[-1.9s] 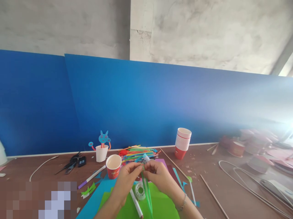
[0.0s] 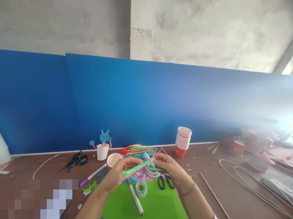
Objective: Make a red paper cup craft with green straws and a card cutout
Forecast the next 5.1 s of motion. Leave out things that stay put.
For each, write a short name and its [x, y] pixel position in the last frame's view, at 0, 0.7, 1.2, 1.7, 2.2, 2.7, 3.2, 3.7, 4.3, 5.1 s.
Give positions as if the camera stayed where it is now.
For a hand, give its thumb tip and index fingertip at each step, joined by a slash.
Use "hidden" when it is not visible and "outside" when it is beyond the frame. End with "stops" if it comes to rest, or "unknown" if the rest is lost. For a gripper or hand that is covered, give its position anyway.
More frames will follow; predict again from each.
taped green bendy straws: [140, 167] [149, 177] [148, 162] [140, 172] [142, 167] [145, 174] [132, 155] [143, 162] [159, 151] [145, 181]
red paper cup: [114, 162] [114, 162] [114, 162] [114, 162] [114, 162] [114, 162] [114, 162] [114, 162] [114, 165] [133, 185]
left hand: [140, 170]/[142, 163] [145, 181]/[145, 182] [149, 168]/[146, 171] [151, 171]/[146, 166] [144, 165]/[141, 165] [148, 177]/[143, 175] [133, 154]/[132, 156] [145, 170]/[140, 173] [122, 163]/[114, 145] [137, 193]/[132, 169]
right hand: [151, 161]/[151, 162] [151, 172]/[153, 173] [149, 171]/[148, 172] [143, 163]/[146, 172] [145, 162]/[145, 167] [141, 181]/[147, 187] [141, 163]/[142, 176] [140, 168]/[145, 178] [153, 152]/[154, 159] [140, 176]/[134, 177]

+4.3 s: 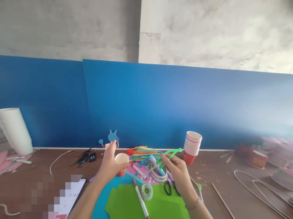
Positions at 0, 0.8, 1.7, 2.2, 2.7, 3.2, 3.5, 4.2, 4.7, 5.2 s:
taped green bendy straws: [167, 155] [151, 183] [150, 183] [146, 187] [139, 183] [143, 183] [143, 191] [150, 190] [148, 190] [147, 190]
red paper cup: [122, 164] [140, 186] [140, 185] [140, 184] [139, 182] [142, 185] [139, 192] [141, 192] [140, 192] [140, 195]
left hand: [129, 163]/[121, 145] [143, 195]/[138, 171] [142, 195]/[140, 170] [144, 193]/[139, 170] [144, 192]/[140, 170] [144, 195]/[143, 174] [144, 200]/[148, 178] [146, 205]/[146, 179] [146, 204]/[147, 180] [149, 207]/[148, 177]
right hand: [161, 155]/[161, 162] [147, 178]/[141, 178] [148, 177]/[141, 179] [146, 180]/[140, 183] [143, 182]/[138, 185] [149, 176]/[144, 165] [144, 192]/[135, 197] [148, 189]/[149, 200] [148, 190]/[149, 200] [151, 190]/[150, 196]

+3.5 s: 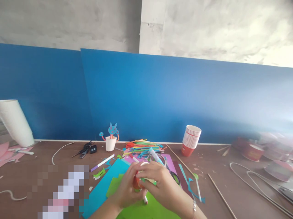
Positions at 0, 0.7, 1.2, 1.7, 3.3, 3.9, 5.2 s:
taped green bendy straws: [143, 179] [149, 179] [148, 179] [146, 179] [132, 169] [146, 162] [152, 168]
red paper cup: [139, 179] [141, 180] [140, 179] [141, 182] [132, 162] [142, 174] [142, 176]
left hand: [144, 187]/[147, 168] [145, 192]/[146, 169] [146, 191]/[147, 170] [148, 194]/[148, 167] [134, 168]/[128, 155] [146, 181]/[141, 163] [140, 180]/[142, 165]
right hand: [144, 180]/[135, 184] [147, 178]/[148, 188] [147, 179]/[148, 188] [150, 179]/[149, 184] [159, 167]/[158, 166] [150, 159]/[146, 158] [148, 177]/[148, 184]

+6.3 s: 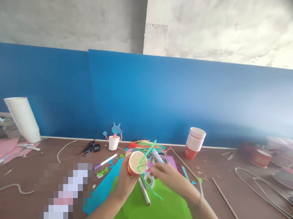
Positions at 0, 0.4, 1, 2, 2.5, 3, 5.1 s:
taped green bendy straws: [141, 167] [148, 174] [152, 187] [151, 179] [155, 186] [148, 165] [146, 176]
red paper cup: [137, 164] [141, 170] [145, 177] [147, 176] [155, 192] [146, 174] [145, 181]
left hand: [141, 170]/[134, 156] [143, 177]/[141, 160] [142, 182]/[146, 167] [148, 183]/[147, 166] [154, 199]/[153, 178] [146, 187]/[149, 165] [152, 194]/[152, 169]

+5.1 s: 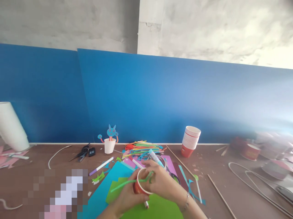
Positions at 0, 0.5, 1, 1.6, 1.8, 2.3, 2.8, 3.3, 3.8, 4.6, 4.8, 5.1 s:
taped green bendy straws: [143, 179] [145, 176] [145, 173] [143, 180] [138, 168] [127, 159] [143, 168] [145, 163] [145, 163] [138, 170] [138, 171] [137, 166]
red paper cup: [142, 184] [142, 183] [143, 183] [143, 183] [138, 177] [133, 168] [143, 183] [145, 182] [149, 188] [131, 194] [132, 194] [125, 192]
black-handled scissors: [175, 178] [175, 178] [175, 178] [175, 178] [175, 178] [175, 178] hidden hidden hidden [175, 170] [174, 158] [157, 174]
left hand: [149, 198]/[149, 171] [150, 195]/[149, 170] [149, 195]/[151, 179] [148, 196]/[150, 175] [143, 181]/[146, 175] [131, 167]/[137, 164] [144, 183]/[148, 176] [134, 154]/[141, 155] [148, 156]/[151, 158] [146, 168]/[147, 172] [146, 168]/[147, 171] [141, 165]/[141, 171]

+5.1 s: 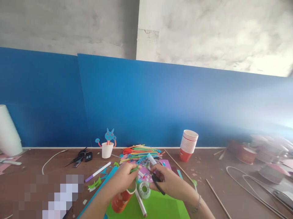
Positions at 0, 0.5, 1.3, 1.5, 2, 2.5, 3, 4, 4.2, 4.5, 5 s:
taped green bendy straws: [135, 171] [135, 174] [133, 166] [133, 165] [139, 171] [140, 168] [142, 163] [147, 176] [148, 173] [140, 154] [137, 153]
red paper cup: [122, 199] [124, 196] [134, 190] [136, 184] [141, 189] [142, 179] [141, 179] [143, 176] [143, 174] [139, 167] [137, 162]
black-handled scissors: [155, 180] [150, 183] [166, 176] [168, 175] [170, 178] [173, 184] stops
left hand: [139, 171]/[140, 177] [134, 175]/[130, 180] [139, 158]/[140, 160] [137, 157]/[138, 158] [143, 160]/[143, 160] [142, 159]/[140, 163] [141, 158]/[142, 153] [149, 191]/[149, 167] [149, 187]/[148, 166] [143, 162]/[141, 154] [140, 163]/[137, 152]
right hand: [151, 187]/[150, 178] [147, 189]/[147, 183] unknown

